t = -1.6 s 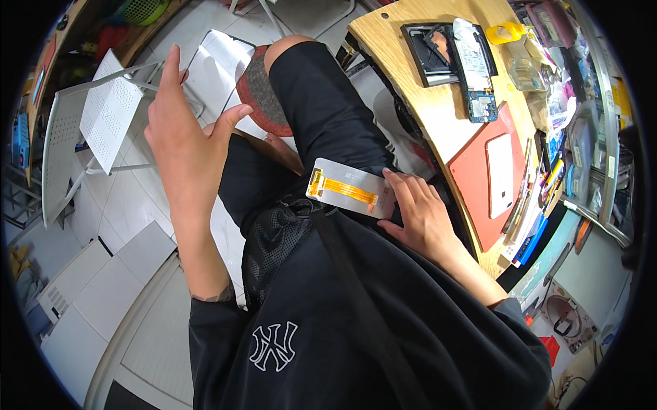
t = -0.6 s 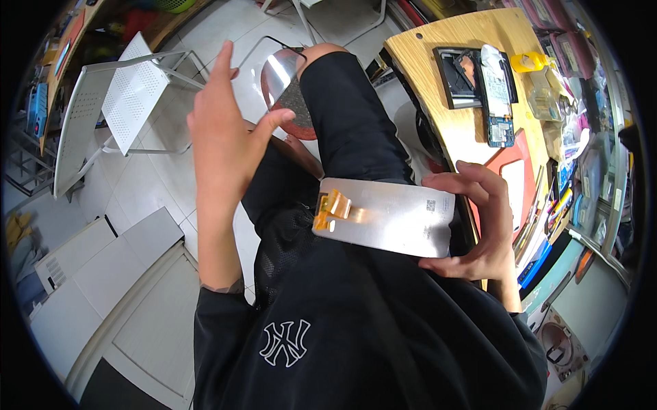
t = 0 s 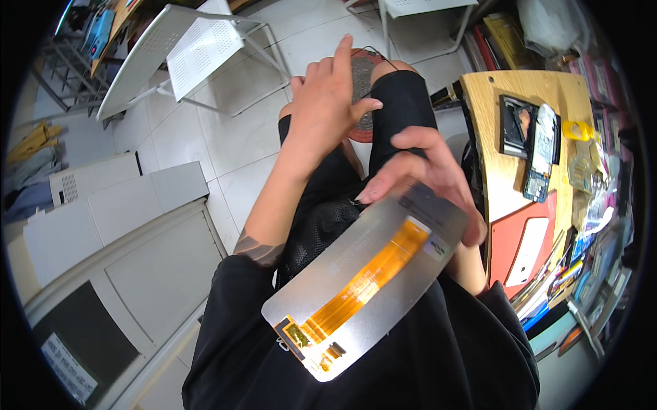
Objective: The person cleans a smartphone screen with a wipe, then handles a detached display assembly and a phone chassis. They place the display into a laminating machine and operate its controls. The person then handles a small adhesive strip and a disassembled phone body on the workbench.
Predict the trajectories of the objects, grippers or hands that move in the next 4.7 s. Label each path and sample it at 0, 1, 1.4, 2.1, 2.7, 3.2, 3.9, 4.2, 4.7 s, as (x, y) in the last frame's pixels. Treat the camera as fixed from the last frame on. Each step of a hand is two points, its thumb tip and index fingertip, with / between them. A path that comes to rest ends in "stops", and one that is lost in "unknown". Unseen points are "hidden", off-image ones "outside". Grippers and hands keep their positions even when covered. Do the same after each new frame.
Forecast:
phone display panel with orange flex cable: (368, 279) (352, 249) (364, 246) (379, 198) (311, 236) (308, 238) (307, 213) (314, 156) (347, 109)
clear front glass with black border: (354, 77) (333, 90) (335, 92) (338, 91) (372, 81) (365, 81) (345, 80) (331, 81) (308, 88)
left hand: (376, 107)/(347, 40) (358, 115)/(314, 61) (361, 116)/(317, 62) (366, 119)/(324, 64) (396, 103)/(352, 49) (388, 98)/(347, 47) (365, 90)/(322, 51) (354, 94)/(313, 57) (327, 103)/(291, 71)
right hand: (484, 259)/(390, 134) (396, 179)/(303, 212) (416, 219)/(312, 223) (365, 230)/(338, 183) (317, 268)/(312, 207) (313, 217)/(312, 235) (341, 179)/(305, 196) (358, 119)/(309, 132) (376, 83)/(325, 88)

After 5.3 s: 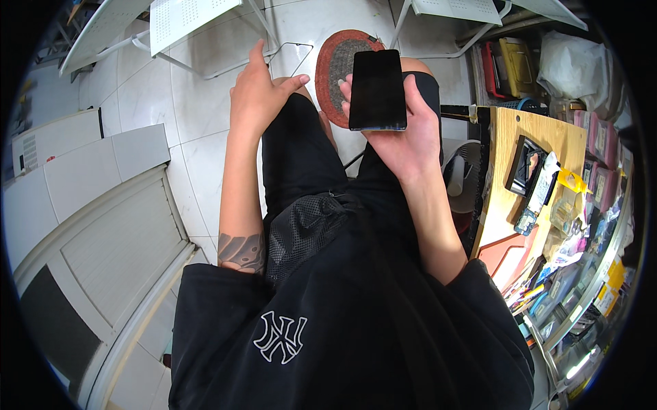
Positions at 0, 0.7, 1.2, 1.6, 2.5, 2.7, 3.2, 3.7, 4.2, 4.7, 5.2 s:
phone display panel with orange flex cable: (377, 90) (377, 91) (368, 101) (356, 94) (322, 117) (321, 120) (323, 120) (321, 118) (317, 119) (345, 101) (355, 97)
clear front glass with black border: (284, 70) (272, 73) (274, 71) (293, 79) (301, 77) (303, 80) (304, 78) (299, 77) (294, 77) (263, 83) (274, 88)
left hand: (308, 79)/(259, 44) (296, 82)/(242, 51) (298, 80)/(243, 51) (326, 90)/(265, 50) (337, 85)/(268, 48) (337, 88)/(269, 49) (337, 90)/(265, 41) (333, 88)/(260, 44) (332, 85)/(253, 44) (306, 81)/(239, 48) (305, 83)/(270, 54)
right hand: (413, 76)/(364, 66) (391, 78)/(364, 80) (360, 116)/(367, 84) (348, 112)/(371, 79) (320, 125)/(318, 108) (321, 127)/(316, 109) (329, 135)/(331, 112) (340, 135)/(326, 136) (331, 130)/(311, 116) (368, 98)/(332, 100) (379, 93)/(340, 92)

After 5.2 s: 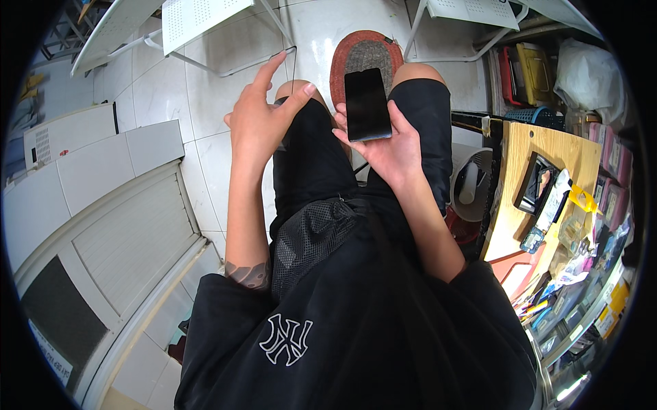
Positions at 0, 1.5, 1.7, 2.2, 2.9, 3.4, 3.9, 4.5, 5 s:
phone display panel with orange flex cable: (366, 105) (368, 86) (365, 87) (379, 91) (373, 87) (386, 94) (388, 88) (358, 82) (318, 101)
clear front glass with black border: (284, 94) (324, 93) (326, 93) (294, 86) (329, 89) (296, 83) (280, 86) (299, 93) (277, 94)
left hand: (315, 90)/(280, 60) (358, 125)/(307, 56) (358, 124)/(307, 53) (330, 106)/(268, 45) (365, 123)/(300, 53) (332, 105)/(264, 47) (320, 92)/(258, 51) (281, 87)/(260, 38) (266, 120)/(250, 32)
right hand: (391, 101)/(352, 98) (377, 93)/(364, 70) (376, 94)/(361, 72) (394, 97)/(375, 75) (388, 93)/(371, 73) (402, 99)/(381, 79) (417, 89)/(375, 78) (351, 129)/(368, 75) (325, 169)/(338, 89)

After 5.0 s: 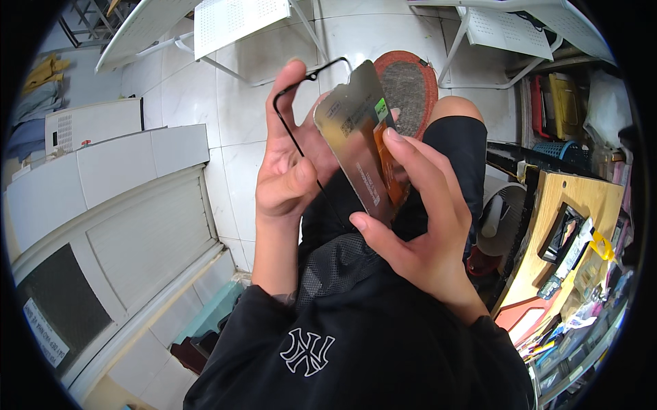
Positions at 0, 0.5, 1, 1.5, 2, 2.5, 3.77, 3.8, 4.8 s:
phone display panel with orange flex cable: (363, 143) (341, 146) (335, 148) (325, 150) (322, 157) (318, 156) (319, 157) (319, 157) (310, 157)
clear front glass with black border: (320, 133) (309, 136) (320, 140) (315, 145) (314, 151) (309, 152) (317, 155) (317, 155) (309, 155)
left hand: (309, 168)/(291, 55) (281, 194)/(293, 61) (290, 206)/(288, 63) (268, 210)/(292, 71) (261, 247)/(240, 95) (258, 230)/(234, 95) (261, 246)/(236, 100) (260, 243)/(234, 100) (263, 239)/(227, 103)
right hand: (362, 215)/(388, 136) (343, 223)/(356, 148) (340, 230)/(362, 152) (335, 232)/(343, 161) (333, 239)/(338, 173) (334, 237)/(345, 168) (334, 237)/(348, 165) (334, 237)/(348, 165) (331, 235)/(340, 166)

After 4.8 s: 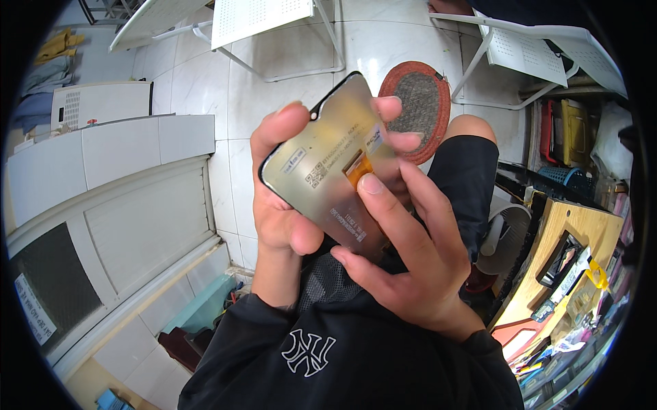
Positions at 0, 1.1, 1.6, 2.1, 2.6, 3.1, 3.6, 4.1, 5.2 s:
phone display panel with orange flex cable: (337, 167) (336, 168) (326, 193) (286, 217) (208, 308) (209, 313) (210, 306) (216, 290) (228, 286)
clear front glass with black border: (336, 165) (335, 166) (324, 192) (283, 215) (206, 306) (206, 311) (207, 304) (213, 288) (225, 284)
left hand: (282, 248)/(259, 101) (278, 256)/(252, 90) (263, 244)/(252, 61) (210, 278)/(171, 125) (180, 357)/(84, 297) (183, 369)/(85, 327) (183, 368)/(84, 324) (183, 351)/(84, 293) (206, 363)/(68, 237)
right hand: (343, 245)/(366, 179) (346, 250)/(368, 177) (345, 254)/(360, 188) (319, 274)/(318, 223) (286, 327)/(233, 321) (270, 317)/(236, 327) (281, 307)/(235, 321) (289, 303)/(247, 309) (296, 294)/(261, 302)

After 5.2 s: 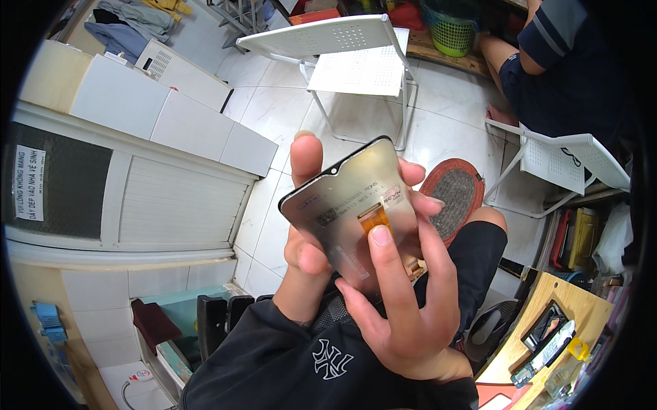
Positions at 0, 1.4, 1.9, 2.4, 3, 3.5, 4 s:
phone display panel with orange flex cable: (354, 215) (358, 216) (363, 209) (370, 206) (367, 208) (356, 202) (350, 197)
clear front glass with black border: (353, 213) (357, 214) (362, 208) (369, 204) (366, 206) (355, 200) (349, 196)
left hand: (295, 271)/(298, 128) (288, 273)/(288, 139) (296, 271)/(312, 127) unknown
right hand: (355, 268)/(370, 230) (350, 279)/(380, 230) (353, 276)/(377, 225) (357, 274)/(382, 222) (350, 280)/(445, 227) (358, 286)/(448, 249) (361, 285)/(442, 249)

